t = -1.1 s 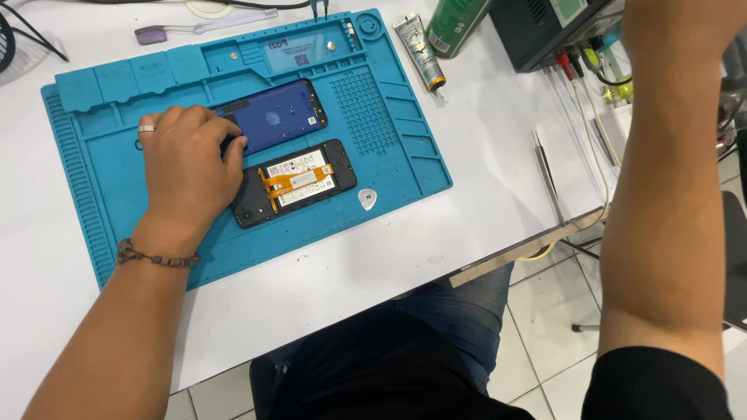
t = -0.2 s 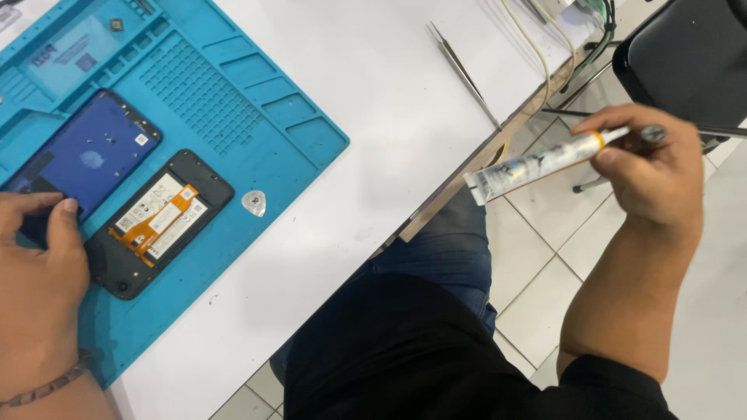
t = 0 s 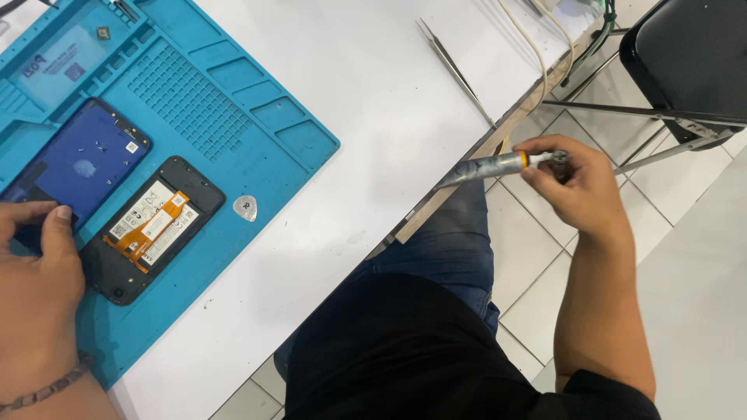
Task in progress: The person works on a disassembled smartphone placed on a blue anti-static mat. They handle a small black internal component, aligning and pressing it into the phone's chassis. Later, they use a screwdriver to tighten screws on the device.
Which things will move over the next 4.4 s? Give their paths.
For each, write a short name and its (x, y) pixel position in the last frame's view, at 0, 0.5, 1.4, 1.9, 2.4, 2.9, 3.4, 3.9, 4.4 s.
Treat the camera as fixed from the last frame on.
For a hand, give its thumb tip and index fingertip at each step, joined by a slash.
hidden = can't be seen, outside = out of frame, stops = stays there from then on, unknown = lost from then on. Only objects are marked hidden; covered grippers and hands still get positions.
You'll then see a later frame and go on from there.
silver precision screwdriver: (560, 161) (539, 154) (64, 91) (44, 133) (27, 158) (19, 167) (56, 127) (98, 116) (93, 131)
tiny phone screw: hidden hidden hidden hidden (55, 224) (20, 232) (55, 202) (112, 176) (105, 182)
left hand: (57, 209)/(54, 208) (44, 206)/(42, 209) (33, 206)/(32, 214) (56, 232)/outside (47, 228)/(6, 213) (45, 225)/(4, 216) (57, 243)/(30, 192) (186, 232)/(129, 214) (189, 232)/(129, 216)
right hand: (522, 169)/(517, 153) (509, 148)/(498, 132) (37, 41)/(22, 15) (33, 135)/outside (13, 160)/outside (9, 172)/(4, 126) (55, 116)/(4, 89) (112, 115)/(33, 77) (107, 129)/(24, 106)

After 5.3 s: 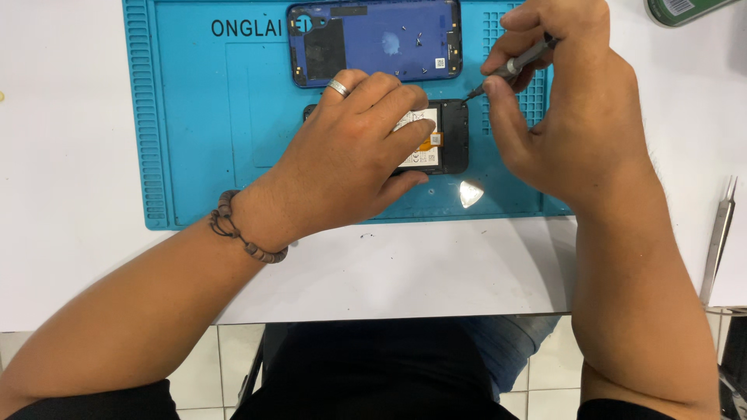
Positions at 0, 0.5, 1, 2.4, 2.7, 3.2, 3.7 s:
silver precision screwdriver: (515, 66) (512, 67) (511, 66) (515, 67) (506, 65) (579, 60) (566, 71)
left hand: (423, 178)/(420, 134) (423, 179)/(420, 135) (432, 176)/(430, 127) (432, 114)/(446, 87) (413, 108)/(423, 80) (417, 111)/(407, 76) (419, 109)/(404, 84)
right hand: (498, 83)/(519, 24) (471, 65)/(525, 30) (489, 87)/(524, 11) (480, 89)/(514, 10) (477, 79)/(508, 13) (540, 63)/outside (521, 74)/(643, 30)

